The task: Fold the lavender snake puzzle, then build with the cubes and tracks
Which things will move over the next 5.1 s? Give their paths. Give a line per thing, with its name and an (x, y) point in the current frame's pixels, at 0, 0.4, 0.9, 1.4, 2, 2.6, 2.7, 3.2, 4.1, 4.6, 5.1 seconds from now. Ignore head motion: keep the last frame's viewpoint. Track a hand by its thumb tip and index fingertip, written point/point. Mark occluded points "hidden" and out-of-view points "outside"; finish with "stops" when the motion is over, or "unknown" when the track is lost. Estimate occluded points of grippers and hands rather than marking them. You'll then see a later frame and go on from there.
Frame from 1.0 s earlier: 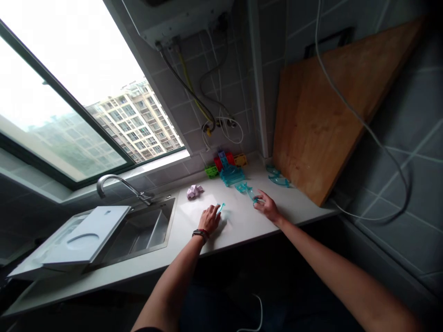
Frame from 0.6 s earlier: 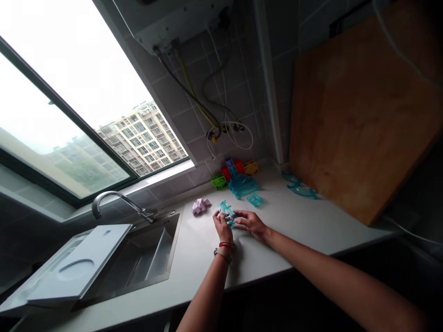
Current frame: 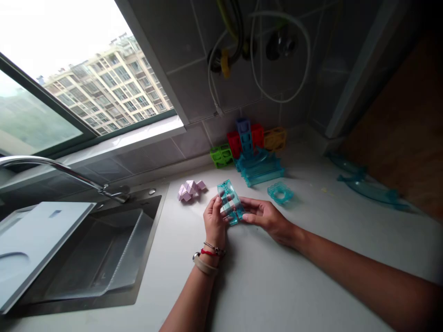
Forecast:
left hand: (221, 196)/(224, 192) (222, 196)/(224, 194) (222, 196)/(225, 196) (223, 197)/(226, 195) (218, 196)/(227, 188) (212, 194)/(223, 191) (209, 193)/(223, 191) (211, 195)/(221, 193) stops
right hand: (242, 217)/(234, 198) (240, 221)/(232, 203) (241, 222)/(233, 202) (241, 223)/(234, 198) (238, 230)/(241, 204) (243, 217)/(241, 202) (244, 216)/(240, 203) (255, 199)/(249, 206) (253, 204)/(248, 204) (254, 202)/(250, 206) (257, 197)/(245, 200)

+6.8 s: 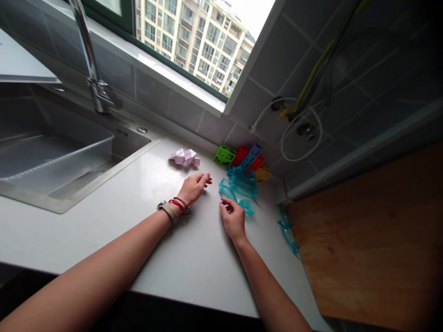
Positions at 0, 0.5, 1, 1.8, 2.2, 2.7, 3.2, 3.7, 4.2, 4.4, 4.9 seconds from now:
translucent teal curved track: (289, 237) (289, 237) (284, 221) (285, 217) (226, 209) (220, 215) (220, 201) (214, 204) (213, 201) (218, 198) (207, 204)
translucent teal curved track: (284, 217) (284, 217) (284, 217) (281, 198) (215, 179) (203, 182) (207, 202) (205, 188) (206, 198) (211, 190) (202, 188)
left hand: (213, 176)/(214, 182) (215, 180)/(203, 192) (217, 184)/(212, 193) (223, 190)/(217, 197) (219, 180)/(224, 179) (211, 174)/(210, 182) (221, 184)/(211, 198) (213, 173)/(209, 181) (218, 179)/(214, 185) (215, 177)/(214, 184) (211, 172)/(208, 182)
right hand: (221, 204)/(220, 201) (218, 211)/(215, 209) (280, 223)/(283, 215) (279, 225)/(280, 216) (235, 195)/(228, 191) (233, 200)/(222, 195) (227, 200)/(223, 192) (226, 202)/(219, 196) (219, 204)/(225, 189) (217, 207)/(226, 190) (217, 204)/(220, 201)

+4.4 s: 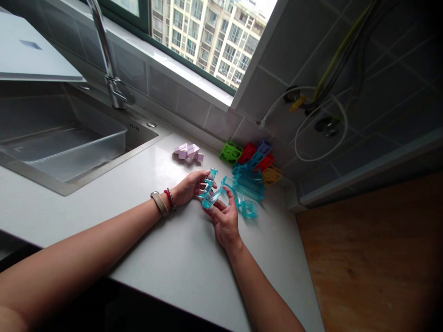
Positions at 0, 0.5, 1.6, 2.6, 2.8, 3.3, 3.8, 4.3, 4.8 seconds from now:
translucent teal curved track: (215, 196) (203, 201) (214, 195) (215, 194) (214, 194) (210, 190) (213, 194) (234, 185) (267, 197)
translucent teal curved track: (208, 187) (198, 184) (210, 190) (210, 191) (210, 191) (207, 187) (210, 190) (232, 181) (265, 193)
left hand: (212, 173)/(211, 180) (208, 167)/(205, 178) (219, 181)/(216, 181) (218, 182)/(219, 172) (218, 181)/(218, 174) (215, 177)/(210, 174) (218, 180)/(211, 174) (202, 162)/(210, 172) (218, 183)/(217, 188)
right hand: (210, 205)/(225, 189) (212, 202)/(217, 199) (213, 201)/(212, 215) (215, 201)/(212, 213) (216, 200)/(212, 213) (217, 202)/(219, 202) (210, 205)/(217, 209) (236, 202)/(243, 207) (274, 213)/(276, 211)

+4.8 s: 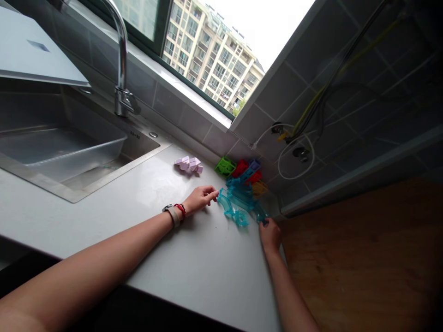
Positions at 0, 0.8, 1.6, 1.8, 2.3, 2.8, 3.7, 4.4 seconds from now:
lavender snake puzzle: (188, 165) (188, 165) (188, 165) (189, 166) (191, 169) (214, 245) (212, 274) (230, 240)
left hand: (220, 194)/(217, 199) (215, 193)/(209, 197) (211, 198)/(210, 199) (207, 180)/(209, 177) (197, 177)/(198, 171) (214, 257)/(218, 246) (214, 283)/(215, 276) (249, 257)/(243, 245)
right hand: (262, 221)/(263, 219) (249, 223)/(247, 227) (249, 222)/(246, 223) (249, 222)/(246, 223) (250, 221)/(246, 222) (248, 221)/(245, 224) (260, 235)/(251, 244) (245, 247)/(244, 248)

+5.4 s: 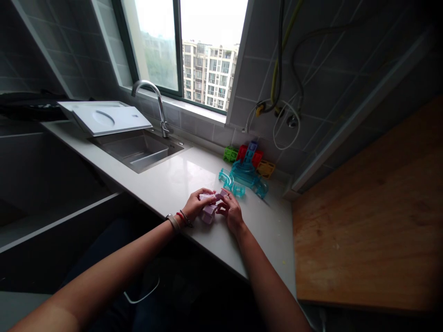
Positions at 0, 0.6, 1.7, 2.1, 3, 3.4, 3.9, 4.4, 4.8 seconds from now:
lavender snake puzzle: (210, 207) (206, 206) (215, 214) (210, 213) (197, 206) (197, 200) (217, 186) (211, 187) (228, 180)
left hand: (216, 199)/(214, 195) (210, 194)/(211, 193) (218, 202)/(218, 207) (215, 203)/(213, 212) (208, 199)/(208, 209) (204, 198)/(205, 208) (209, 200)/(218, 201) (214, 198)/(220, 199) (214, 198)/(221, 197)
right hand: (224, 195)/(222, 190) (224, 196)/(223, 194) (227, 194)/(222, 198) (221, 198)/(217, 199) (220, 196)/(213, 204) (221, 196)/(212, 209) (236, 190)/(229, 205) (226, 193)/(220, 205) (240, 189)/(234, 201)

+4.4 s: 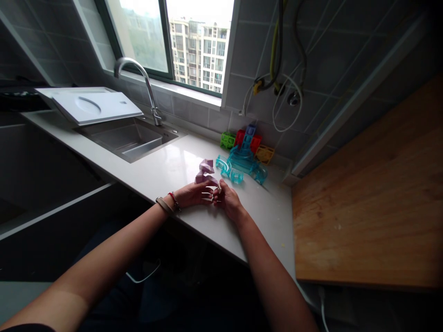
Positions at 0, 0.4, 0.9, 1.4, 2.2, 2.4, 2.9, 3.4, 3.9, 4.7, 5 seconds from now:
lavender snake puzzle: (206, 172) (223, 164) (204, 171) (201, 171) (195, 175) stops
left hand: (209, 184)/(216, 185) (209, 185)/(217, 183) (209, 184)/(216, 184) (208, 190)/(215, 180) (208, 187)/(210, 181) stops
right hand: (222, 178)/(216, 191) (236, 174)/(231, 187) (222, 179)/(216, 191) (212, 185)/(212, 198) (211, 187)/(215, 199) (212, 187)/(212, 199) (211, 189)/(211, 199) (213, 191)/(211, 198) (216, 188)/(213, 197) (211, 187)/(215, 195) (217, 183)/(211, 195)

